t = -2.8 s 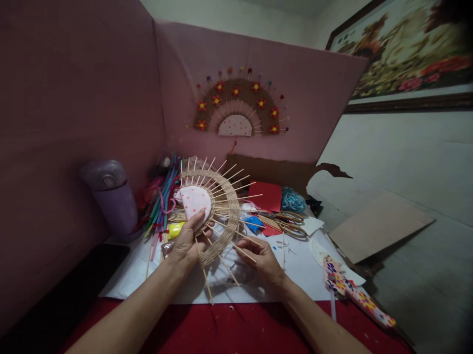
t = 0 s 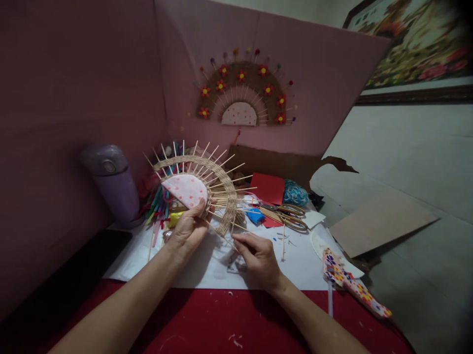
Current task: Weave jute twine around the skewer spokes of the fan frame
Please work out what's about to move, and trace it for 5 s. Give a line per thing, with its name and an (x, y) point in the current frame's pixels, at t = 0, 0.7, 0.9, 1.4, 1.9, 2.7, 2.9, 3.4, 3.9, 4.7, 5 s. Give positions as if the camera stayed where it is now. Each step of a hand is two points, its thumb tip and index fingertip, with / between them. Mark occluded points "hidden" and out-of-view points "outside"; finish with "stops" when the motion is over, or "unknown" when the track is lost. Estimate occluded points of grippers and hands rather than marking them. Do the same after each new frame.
semicircular skewer fan frame with pink dotted hub: (199, 185) (197, 186) (196, 186) (198, 188) (202, 189) (200, 189) (202, 192) (212, 196) stops
jute twine strand: (231, 234) (234, 237) (231, 239) (236, 241) (247, 232) (250, 221) (256, 219) (253, 223) (254, 222) (259, 216) (261, 214)
left hand: (205, 202)/(204, 195) (205, 200)/(206, 192) (204, 199)/(206, 192) (205, 199)/(206, 195) (209, 202)/(210, 197) (204, 199)/(203, 195) (207, 201)/(205, 196) (216, 207)/(218, 203) (214, 207)/(218, 202) (205, 201)/(208, 201) (208, 202)/(211, 202)
right hand: (237, 243)/(230, 238) (236, 238)/(229, 237) (234, 239)/(229, 240) (237, 246)/(235, 253) (250, 233)/(249, 236) (256, 223)/(252, 226) (261, 221)/(258, 223) (257, 228)/(254, 226) (259, 226)/(255, 223) (267, 219)/(265, 219) (269, 217)/(266, 217)

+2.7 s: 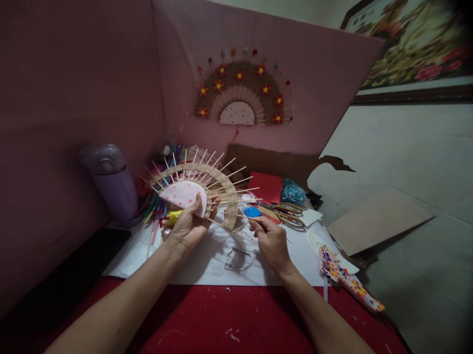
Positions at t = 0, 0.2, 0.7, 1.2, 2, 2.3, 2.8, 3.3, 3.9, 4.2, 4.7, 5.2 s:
semicircular skewer fan frame with pink dotted hub: (198, 188) (200, 191) (210, 195) (208, 193) (205, 195) (207, 196) (212, 198) (215, 199) (215, 202) (220, 205) (217, 203) (216, 203)
jute twine strand: (248, 219) (253, 217) (250, 221) (251, 220) (256, 214) (258, 212) (257, 215) (256, 217) (255, 216) (256, 217) (260, 214) (267, 211)
left hand: (202, 197)/(201, 194) (205, 199)/(203, 195) (214, 205)/(216, 201) (212, 205)/(216, 200) (203, 199)/(206, 200) (206, 201)/(209, 200) (210, 203)/(214, 203) (211, 204)/(215, 205) (209, 201)/(215, 204) (214, 205)/(220, 208) (210, 203)/(216, 205) (210, 203)/(216, 206)
right hand: (253, 221)/(250, 224) (258, 219)/(255, 221) (254, 225)/(252, 224) (256, 224)/(252, 221) (264, 217)/(262, 217) (266, 215)/(263, 215) (263, 218)/(261, 217) (261, 218)/(259, 219) (258, 216)/(256, 216) (258, 216)/(255, 219) (265, 215)/(262, 216) (273, 212)/(269, 212)

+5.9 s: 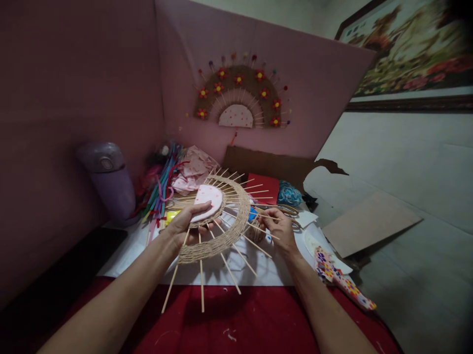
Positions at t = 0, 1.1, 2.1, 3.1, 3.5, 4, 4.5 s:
semicircular skewer fan frame with pink dotted hub: (220, 209) (227, 213) (227, 216) (235, 222) stops
jute twine strand: (261, 215) (269, 212) (279, 215) (274, 216) (273, 217) hidden hidden
left hand: (212, 206)/(218, 209) (216, 206)/(222, 210) (218, 211)/(223, 217) (222, 215)/(230, 228) (220, 208)/(233, 215) (216, 207)/(236, 213) (219, 210)/(238, 218)
right hand: (261, 212)/(263, 216) (271, 208)/(271, 212) (289, 204)/(291, 206) (265, 211)/(265, 211) (262, 215)/(261, 213) (253, 220)/(251, 219) (253, 219)/(252, 219)

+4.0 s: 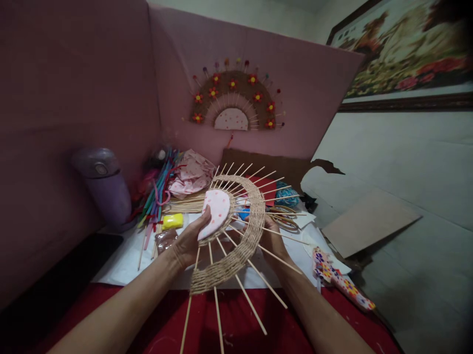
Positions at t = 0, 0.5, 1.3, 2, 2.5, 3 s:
semicircular skewer fan frame with pink dotted hub: (230, 219) (231, 222) (237, 231) stops
left hand: (211, 210)/(232, 216) (214, 213)/(233, 220) (220, 220)/(234, 228) (220, 221)/(233, 231) (220, 223)/(235, 232) (220, 223)/(237, 234)
right hand: (248, 222)/(247, 221) (248, 221)/(247, 221) (243, 224)/(243, 225) (243, 224)/(242, 225) (242, 226)/(241, 231) (241, 230)/(238, 227)

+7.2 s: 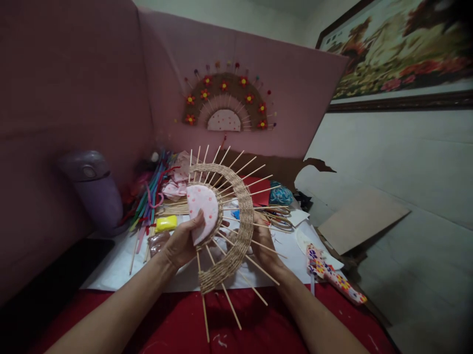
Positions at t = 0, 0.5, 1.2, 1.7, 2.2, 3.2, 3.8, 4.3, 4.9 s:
semicircular skewer fan frame with pink dotted hub: (220, 214) (211, 208) (216, 217) (220, 223) (217, 204) (264, 213) (254, 221) (258, 218) (260, 215)
jute twine strand: hidden (248, 219) (265, 210) hidden hidden (231, 217) (226, 205) (217, 211) (217, 208)
left hand: (206, 214)/(218, 217) (199, 207)/(210, 212) (199, 207)/(210, 214) (204, 214)/(220, 214) (201, 198)/(221, 200) (229, 222)/(231, 216) (233, 203)/(237, 204) (215, 206)/(220, 211) (212, 206)/(214, 206)
right hand: (241, 222)/(240, 218) (245, 215)/(245, 219) (264, 206)/(262, 212) unknown

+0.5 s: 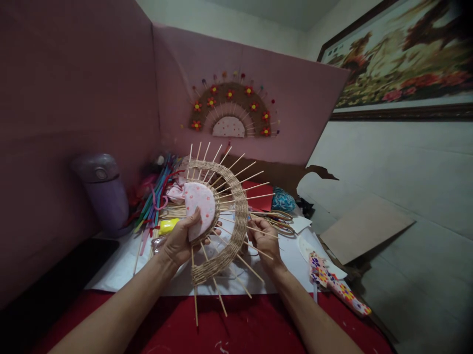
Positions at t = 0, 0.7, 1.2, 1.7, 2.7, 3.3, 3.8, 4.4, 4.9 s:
semicircular skewer fan frame with pink dotted hub: (216, 212) (220, 221) (224, 227) (221, 208) (268, 219) (257, 227) (261, 224) (263, 221) hidden
jute twine strand: (251, 224) (268, 216) hidden hidden (234, 222) (230, 210) (222, 215) (221, 212) (231, 222)
left hand: (204, 211)/(215, 216) (204, 210)/(214, 218) (209, 218)/(224, 218) (207, 201)/(225, 204) (233, 226)/(234, 221) (237, 208)/(241, 209) (219, 210)/(224, 216) (216, 210)/(218, 211) (228, 223)/(229, 226)
right hand: (248, 220)/(248, 225) (268, 211)/(265, 217) unknown

